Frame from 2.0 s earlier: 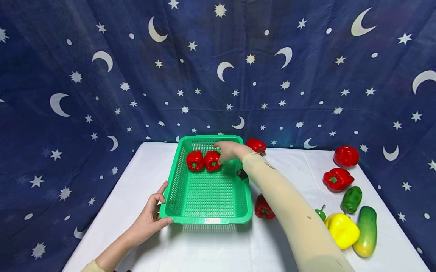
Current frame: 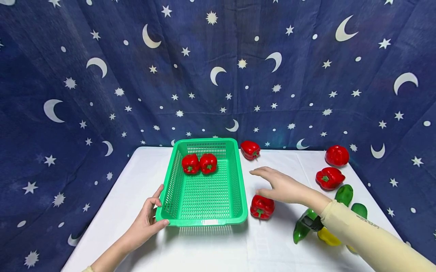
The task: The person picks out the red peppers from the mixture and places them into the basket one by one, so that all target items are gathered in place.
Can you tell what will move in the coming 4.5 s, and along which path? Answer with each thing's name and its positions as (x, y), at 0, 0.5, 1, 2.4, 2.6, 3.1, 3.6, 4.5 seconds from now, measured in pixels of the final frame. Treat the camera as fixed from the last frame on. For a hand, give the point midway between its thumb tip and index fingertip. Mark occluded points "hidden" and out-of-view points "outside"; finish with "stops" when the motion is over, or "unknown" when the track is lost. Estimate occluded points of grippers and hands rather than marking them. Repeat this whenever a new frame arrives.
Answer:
right hand: (255, 183) (260, 196) (263, 200) stops

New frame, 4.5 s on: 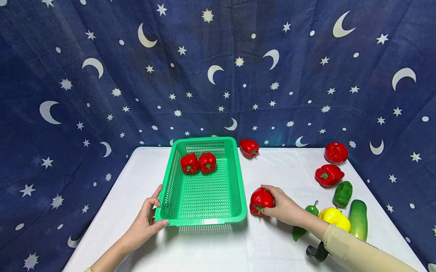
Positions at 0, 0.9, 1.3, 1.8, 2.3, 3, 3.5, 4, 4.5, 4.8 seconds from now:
red bell pepper: (262, 201) (269, 177) (265, 169) (250, 159) (229, 156) (203, 160) (191, 165) (189, 175) (187, 181) (186, 182)
right hand: (264, 201) (272, 175) (268, 166) (252, 156) (230, 155) (204, 158) (192, 162) (189, 173) (188, 180) (188, 180)

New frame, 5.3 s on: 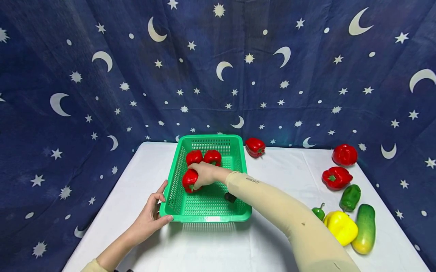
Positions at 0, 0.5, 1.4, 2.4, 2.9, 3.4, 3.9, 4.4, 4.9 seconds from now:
right hand: (192, 178) (193, 178) (194, 176) (216, 155) (249, 156) (287, 159) (322, 161) (344, 167) (350, 173)

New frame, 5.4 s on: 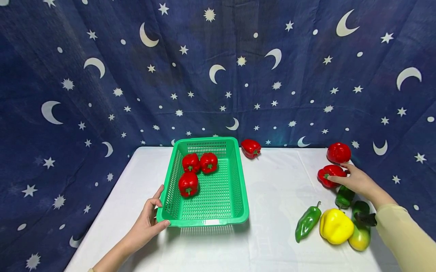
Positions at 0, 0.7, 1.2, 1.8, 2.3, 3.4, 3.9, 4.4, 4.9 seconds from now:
red bell pepper: (331, 176) (322, 174) (322, 174) (322, 174) (316, 164) (273, 159) (253, 159) (234, 160) (221, 165)
right hand: (340, 173) (327, 171) (329, 172) (328, 172) (320, 162) (277, 155) (255, 155) (236, 157) (222, 161)

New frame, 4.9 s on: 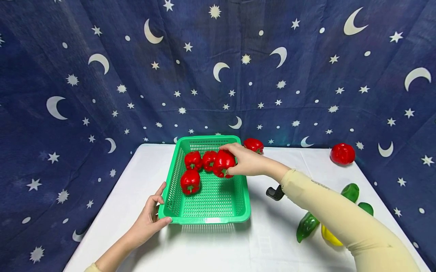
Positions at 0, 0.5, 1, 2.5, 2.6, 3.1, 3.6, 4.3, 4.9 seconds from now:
red bell pepper: (224, 164) (216, 167) (213, 175) (210, 181) (210, 181) (211, 183) (214, 183) (212, 181) (211, 181)
right hand: (225, 160) (218, 164) (214, 172) (208, 180) (208, 181) (208, 182) (210, 181) (215, 182) (213, 178)

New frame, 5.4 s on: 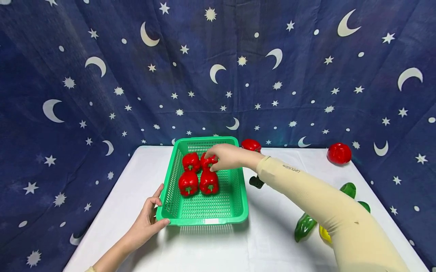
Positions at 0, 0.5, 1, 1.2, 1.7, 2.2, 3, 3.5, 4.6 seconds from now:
right hand: (209, 165) (226, 153) (246, 144) (252, 144) (256, 146) (257, 148) (257, 148) (258, 147) (255, 145)

